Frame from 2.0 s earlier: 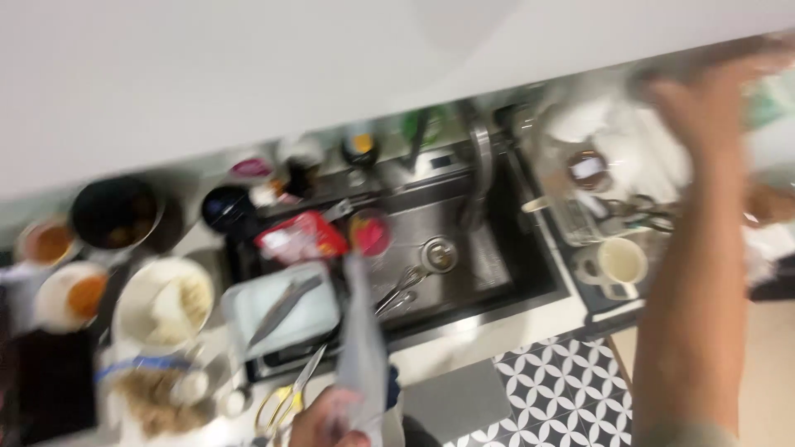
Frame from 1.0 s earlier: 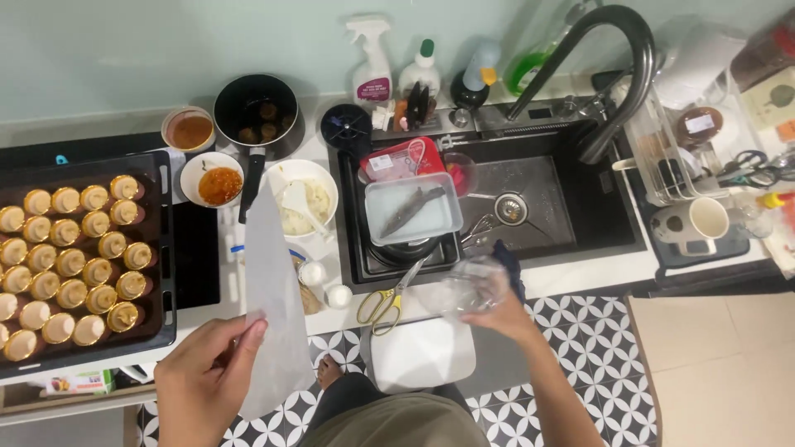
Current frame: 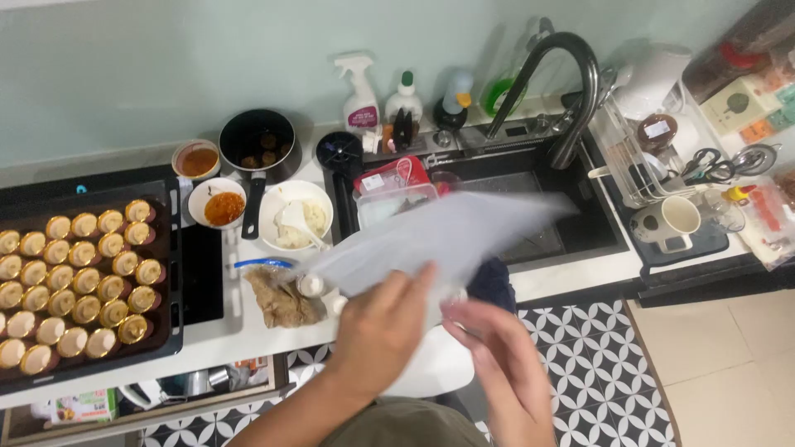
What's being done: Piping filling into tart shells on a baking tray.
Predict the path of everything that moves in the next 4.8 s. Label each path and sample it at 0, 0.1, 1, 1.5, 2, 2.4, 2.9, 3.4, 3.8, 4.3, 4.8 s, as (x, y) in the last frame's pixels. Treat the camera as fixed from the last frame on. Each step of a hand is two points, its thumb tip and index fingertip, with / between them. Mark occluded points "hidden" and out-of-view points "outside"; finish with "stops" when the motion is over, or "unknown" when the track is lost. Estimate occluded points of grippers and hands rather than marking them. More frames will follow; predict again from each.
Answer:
translucent piping bag: (429, 242) (486, 259) (484, 329) (440, 248) (448, 242) (444, 264) (440, 271) (425, 278) stops
blue-zip bag of tan filling: (281, 294) (281, 294) (281, 294) (281, 294) (281, 294) (281, 294) (281, 294) (280, 276) (259, 296) (261, 311) (312, 301)
left hand: (412, 303)/(426, 266) (454, 324)/(469, 284) (438, 325)/(434, 313) (419, 270)/(412, 263) (415, 287)/(424, 260) (415, 308)/(432, 249) (422, 320)/(411, 266) (291, 288)/(272, 292) (257, 309)/(253, 300) (235, 284)/(261, 282) (280, 260)/(289, 259)
right hand: (490, 339)/(491, 302) (488, 324)/(472, 293) (472, 332)/(460, 317) (437, 299)/(434, 299) (437, 293)/(431, 290) (459, 313)/(460, 269) (475, 271)/(470, 265) (460, 267)/(463, 267) (325, 315)/(325, 300) (294, 309)/(288, 286) (362, 263)/(351, 276)

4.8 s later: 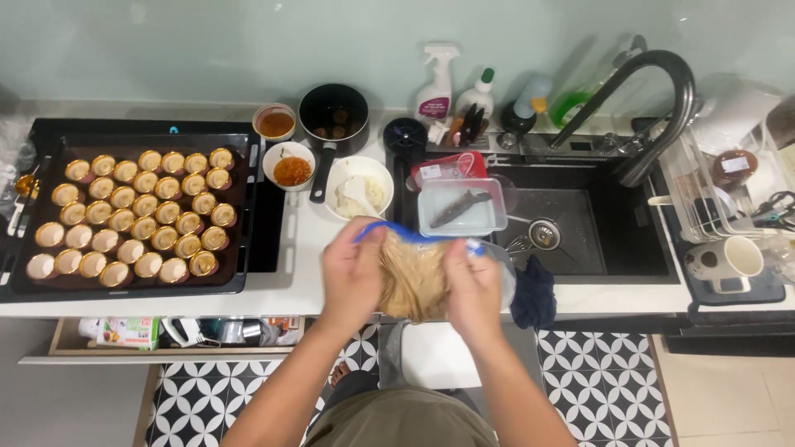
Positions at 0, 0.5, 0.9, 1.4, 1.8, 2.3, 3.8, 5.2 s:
blue-zip bag of tan filling: (414, 273) (441, 271) (429, 283) (385, 282) (402, 285) (503, 357) (519, 405) (498, 398)
yellow-handled scissors: hidden hidden hidden hidden hidden hidden (436, 296) (462, 362)
left hand: (380, 231)/(387, 232) (431, 252)/(438, 246) (433, 269)/(441, 250) (361, 232)/(373, 251) (399, 276)/(400, 260) (471, 307)/(478, 282) (421, 323)/(420, 282) (452, 387)/(449, 383)
right hand: (451, 248)/(435, 259) (475, 226)/(462, 225) (438, 221)/(419, 221) (453, 281)/(455, 264) (494, 266)/(460, 250) (497, 340)/(473, 288) (496, 401)/(488, 367) (486, 390)/(500, 364)

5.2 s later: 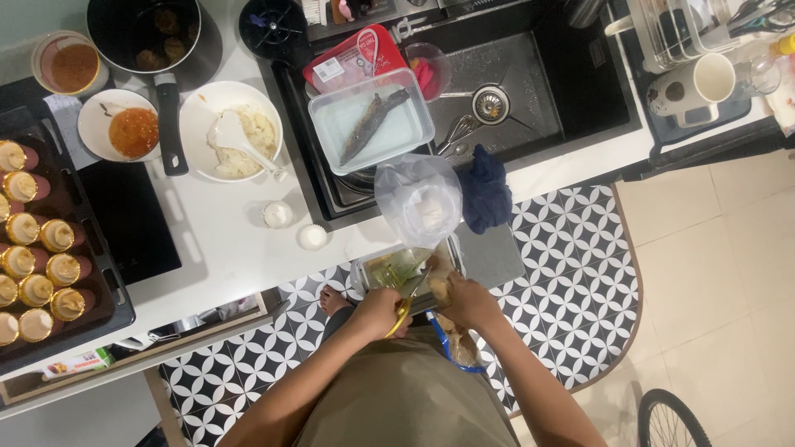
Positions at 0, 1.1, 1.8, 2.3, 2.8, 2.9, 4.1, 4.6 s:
blue-zip bag of tan filling: (452, 317) (488, 319) (416, 234) (428, 202) (418, 191) (418, 190) (425, 186) (427, 186)
yellow-handled scissors: (407, 298) (330, 283) (330, 283) (330, 283) (330, 283) (330, 283) hidden hidden
left hand: (406, 319)/(402, 315) (467, 375)/(472, 313) (439, 240)/(434, 203) (407, 121)/(421, 148) (387, 130)/(408, 159) (387, 130)/(409, 158) (391, 112)/(408, 140) (391, 116)/(409, 147)
right hand: (440, 311)/(451, 280) (470, 284)/(440, 280) (410, 300)/(452, 199) (471, 212)/(439, 167) (426, 157)/(423, 166) (425, 154)/(424, 165) (412, 221)/(435, 170) (411, 216)/(437, 173)

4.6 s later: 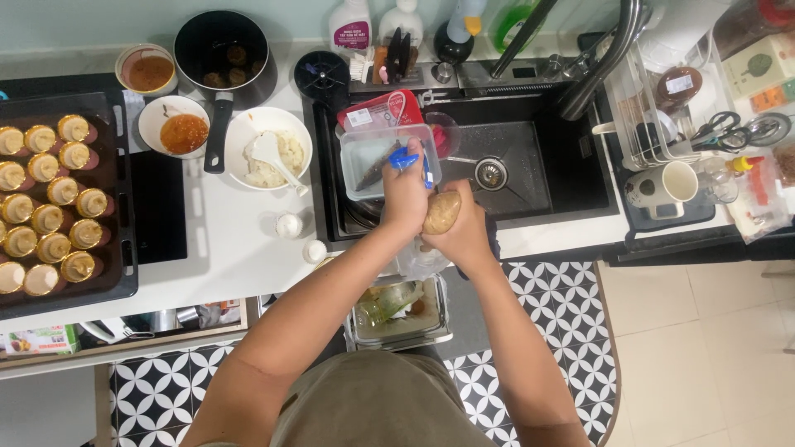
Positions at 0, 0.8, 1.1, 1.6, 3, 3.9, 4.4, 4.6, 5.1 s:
blue-zip bag of tan filling: (435, 202) (457, 203) (494, 203) (500, 208) (532, 222) (514, 224) (509, 212) (499, 216) (460, 235)
yellow-handled scissors: hidden hidden (361, 256) (347, 271) (419, 356) (413, 351) (343, 267) (349, 258) hidden
left hand: (413, 140)/(424, 167) (461, 163)/(450, 172) (351, 287)/(354, 275) (331, 304)/(329, 268) (436, 381)/(448, 361) (433, 371)/(438, 364) (337, 294)/(327, 270) (346, 286)/(333, 259) (430, 221)/(433, 213)
right hand: (417, 228)/(444, 193) (436, 230)/(467, 193) (475, 220)/(507, 194) (484, 227)/(495, 205) (510, 253)/(514, 214) (493, 257)/(492, 222) (523, 238)/(499, 208) (508, 240)/(493, 207) (437, 261)/(468, 218)

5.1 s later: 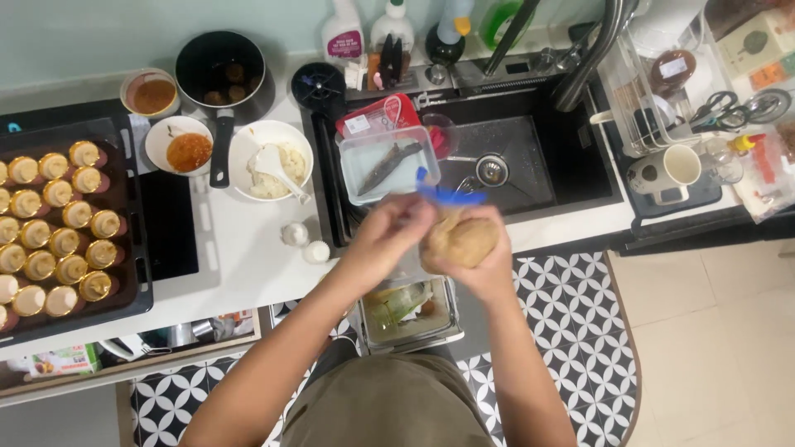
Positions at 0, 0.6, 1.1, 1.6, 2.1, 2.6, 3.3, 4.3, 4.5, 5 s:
blue-zip bag of tan filling: (457, 232) (460, 223) (471, 233) (462, 249) (474, 261) (492, 238) (484, 257) (437, 192) (428, 198) (429, 200)
left hand: (425, 219)/(430, 212) (483, 189)/(492, 192) (506, 172)/(499, 195) (511, 198)/(500, 220) (514, 218)/(512, 236) (505, 257)/(508, 235) (507, 239)/(496, 231) (426, 150)/(435, 180) (414, 160)/(424, 183) (417, 167)/(432, 182)
right hand: (437, 259)/(465, 215) (428, 260)/(473, 217) (512, 189)/(488, 158) (503, 252)/(489, 184) (498, 251)/(522, 210) (471, 268)/(494, 202) (504, 219)/(516, 248) (486, 135)/(464, 148) (425, 193)/(427, 172) (418, 188)/(424, 173)

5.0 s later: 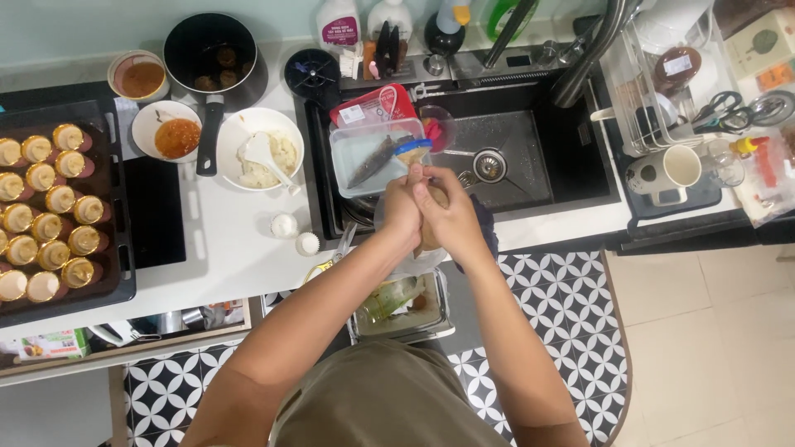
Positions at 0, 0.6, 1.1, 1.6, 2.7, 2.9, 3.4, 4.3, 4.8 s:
blue-zip bag of tan filling: (426, 199) (426, 193) (427, 213) (424, 222) (419, 243) (419, 240) (411, 238) (399, 234) (401, 229)
left hand: (415, 163)/(430, 179) (419, 173)/(440, 186) (418, 186)/(436, 201) (419, 197)/(407, 193) (408, 228)/(394, 236) (407, 215)/(390, 233) (403, 202)/(399, 224) (395, 217)/(388, 208) (402, 199)/(395, 205)
right hand: (415, 187)/(422, 171) (430, 188)/(427, 182) (439, 203)/(435, 191) (419, 216)/(411, 218) (418, 230)/(426, 243) (420, 232)/(427, 245) (406, 260)/(417, 228) (388, 217)/(395, 217) (404, 217)/(401, 205)

